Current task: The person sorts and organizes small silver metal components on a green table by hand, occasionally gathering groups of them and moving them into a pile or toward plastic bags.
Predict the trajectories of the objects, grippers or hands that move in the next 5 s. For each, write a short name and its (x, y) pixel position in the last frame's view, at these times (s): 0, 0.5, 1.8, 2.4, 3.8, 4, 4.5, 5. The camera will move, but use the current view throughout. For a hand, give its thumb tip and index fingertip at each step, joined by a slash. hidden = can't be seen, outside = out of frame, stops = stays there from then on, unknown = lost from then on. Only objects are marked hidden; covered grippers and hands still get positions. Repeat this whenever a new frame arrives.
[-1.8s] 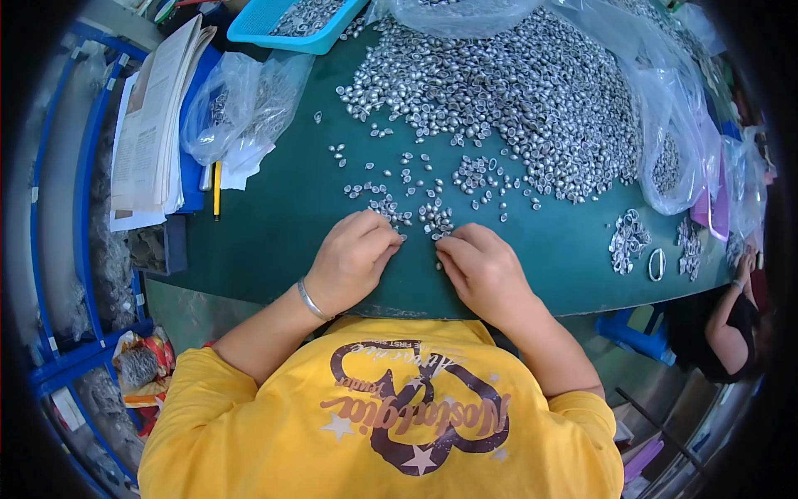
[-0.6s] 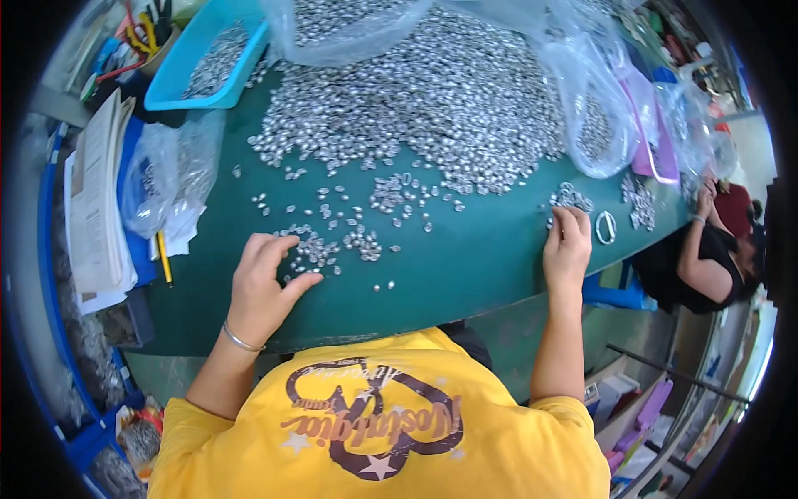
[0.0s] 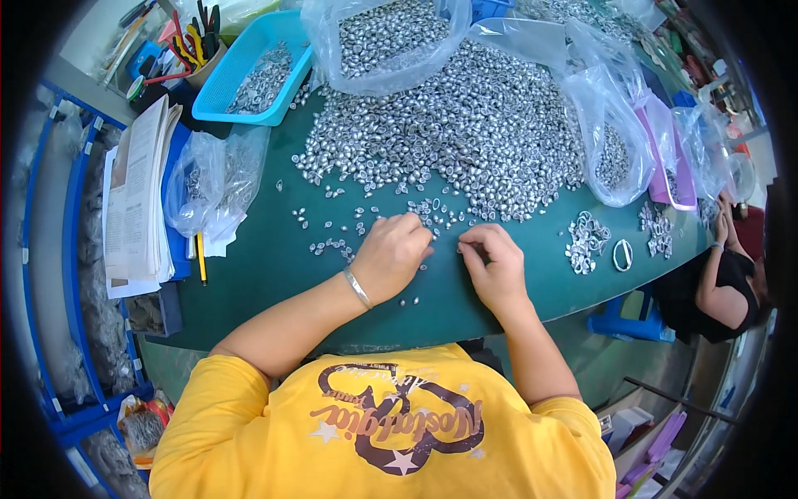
handful of silver oval pieces: hidden hidden (408, 212) (412, 193) hidden hidden hidden hidden
left hand: (426, 252)/(426, 241) (438, 246)/(432, 234) (418, 214)/(418, 211) (429, 200)/(430, 199) (475, 213)/(476, 210) (479, 211)/(477, 209) (475, 225)/(473, 214) (463, 204)/(465, 201)
right hand: (467, 242)/(466, 241) (469, 238)/(468, 242) (458, 215)/(458, 209) (490, 211)/(486, 214) (489, 220)/(490, 215) (530, 216)/(527, 213) (526, 226)/(521, 228) (510, 225)/(511, 219)

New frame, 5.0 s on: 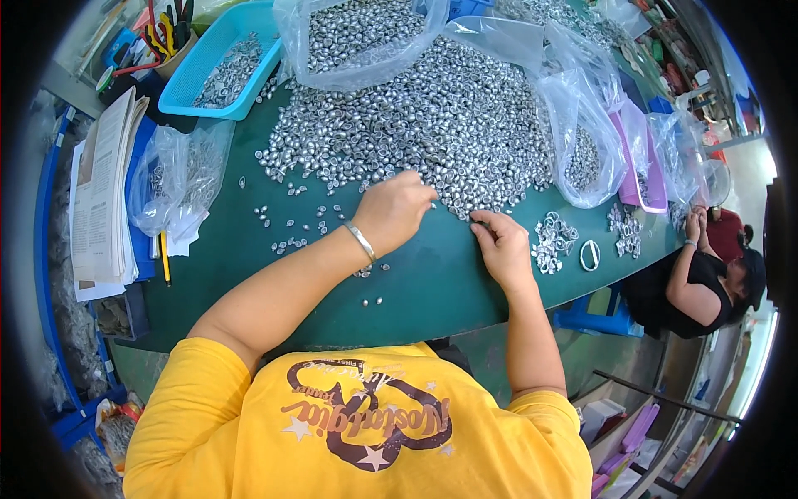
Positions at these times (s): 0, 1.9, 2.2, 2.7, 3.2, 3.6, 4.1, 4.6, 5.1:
handful of silver oval pieces: hidden hidden hidden hidden hidden hidden hidden (408, 204) (403, 188)
handful of silver oval pieces: hidden hidden hidden hidden hidden hidden (349, 203) (331, 196) (311, 189)
left hand: (427, 203)/(430, 199) (431, 228)/(429, 231) (316, 97)/(316, 93) (379, 207)/(380, 198) (385, 214)/(390, 208) (396, 213)/(394, 207) (364, 206)/(363, 200) (362, 211)/(365, 207) (337, 183)/(335, 182)
right hand: (475, 224)/(477, 218) (458, 230)/(458, 224) (432, 230)/(431, 224) (424, 238)/(423, 234) (405, 235)/(406, 227) (411, 224)/(412, 217) (389, 205)/(390, 200) (385, 200)/(383, 197) (380, 188)/(380, 191)

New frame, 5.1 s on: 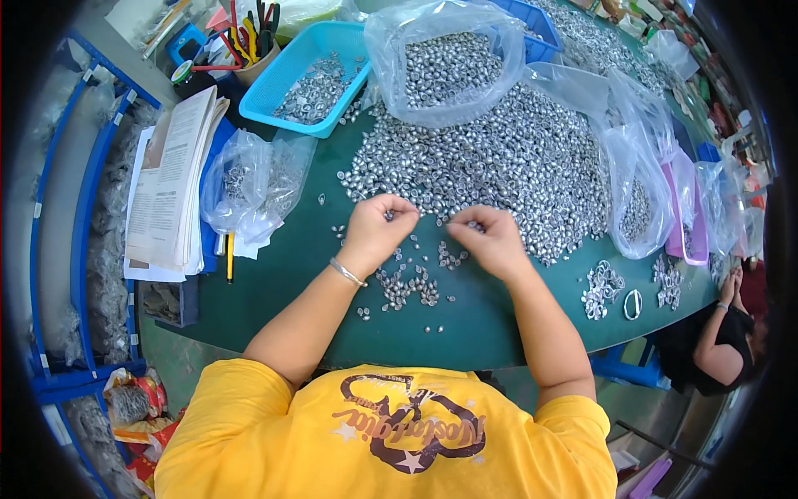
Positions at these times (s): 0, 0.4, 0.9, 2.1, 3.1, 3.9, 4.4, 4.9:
handful of silver oval pieces: (390, 216) (404, 213) (420, 210) (388, 229) (409, 242) (401, 243) (397, 244) hidden
left hand: (416, 214)/(414, 212) (436, 221)/(433, 219) (435, 214)/(436, 212) (417, 229)/(420, 223) (429, 228)/(429, 221) (432, 231)/(436, 234) (401, 226)/(410, 224) (437, 259)/(434, 255)
right hand: (455, 224)/(453, 226) (450, 219)/(452, 220) (463, 223)/(465, 217) (503, 207)/(497, 213) (498, 227)/(498, 219) (458, 258)/(457, 254) (454, 264)/(455, 259) (453, 251)/(452, 246)

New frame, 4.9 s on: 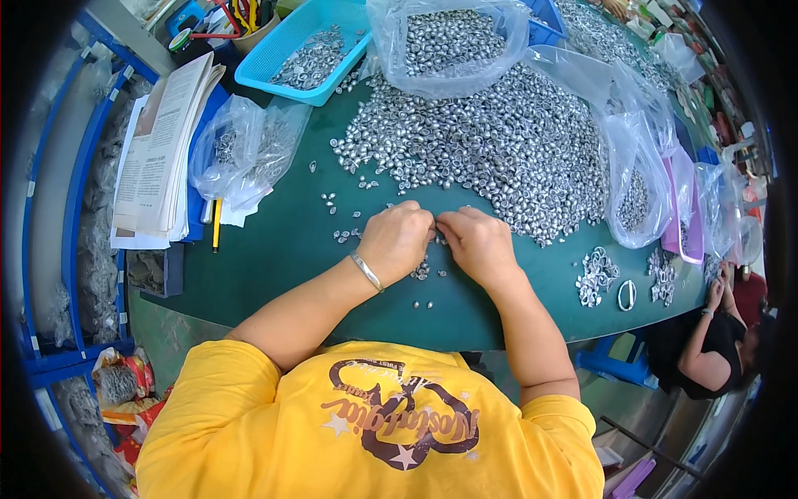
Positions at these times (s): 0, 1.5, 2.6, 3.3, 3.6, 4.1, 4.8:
left hand: (429, 233)/(425, 229) (431, 225)/(432, 217) (397, 221)/(397, 220) (386, 224)/(387, 220) (397, 232)/(397, 226) (378, 198)/(378, 191) (372, 208)/(372, 204)
right hand: (445, 226)/(444, 220) (479, 255)/(478, 261) (421, 243)/(421, 236) (408, 236)/(410, 233) (413, 232)/(413, 226) (414, 224)/(418, 216) (400, 207)/(400, 200)

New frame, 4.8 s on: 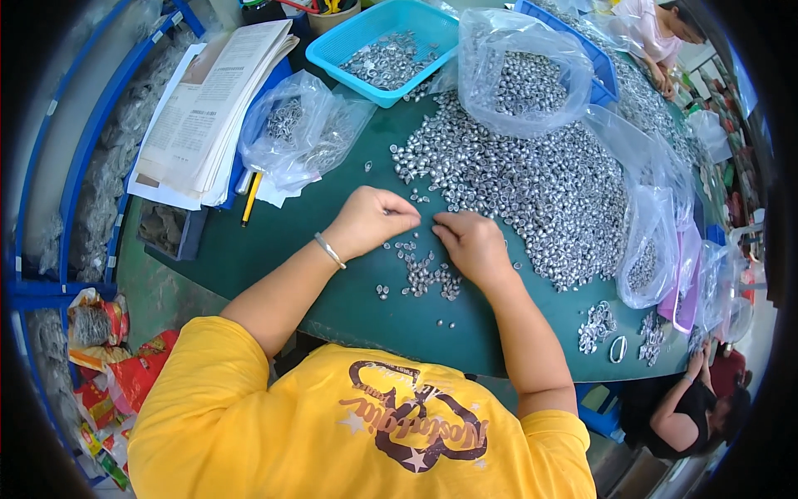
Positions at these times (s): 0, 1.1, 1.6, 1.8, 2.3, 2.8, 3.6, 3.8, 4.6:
left hand: (416, 222)/(416, 218) (505, 260)/(517, 256) (373, 202)/(379, 190) (399, 239)/(404, 234) (432, 254)/(432, 254) (417, 260)/(415, 254) (432, 261)/(433, 256) (438, 273)/(441, 262) (442, 277)/(445, 272)
right hand: (441, 226)/(441, 220) (508, 234)/(498, 231) (657, 242)/(656, 235) (506, 259)/(509, 252) (471, 263)/(473, 259) (478, 272)/(474, 266) (459, 289)/(463, 286) (468, 292)/(474, 290) (491, 289)/(484, 286)

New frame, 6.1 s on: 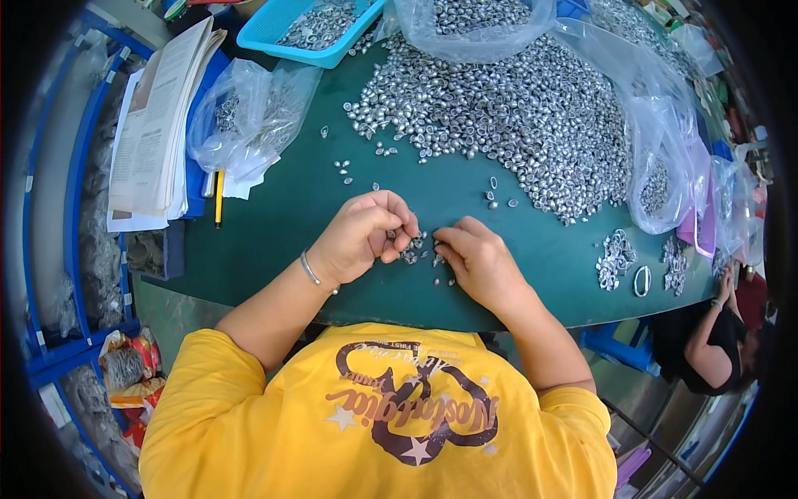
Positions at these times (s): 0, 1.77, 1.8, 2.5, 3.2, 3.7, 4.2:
small silver oval bead: (436, 282) (436, 282) (436, 282) (436, 282) (429, 320) hidden hidden
handful of silver oval pieces: (391, 236) hidden hidden (397, 245) (360, 243) (331, 242) (336, 250)
left hand: (395, 212)/(406, 218) (432, 230)/(435, 240) (428, 218)/(432, 231) (423, 250)/(422, 254) (387, 266)/(387, 253) (325, 220)/(330, 228) (359, 250)/(358, 247)
right hand: (445, 247)/(442, 237) (463, 286)/(460, 277) (457, 289)/(454, 279) (453, 283)/(458, 275) (442, 307)/(441, 301) (438, 305)/(443, 302) (460, 238)/(455, 240)

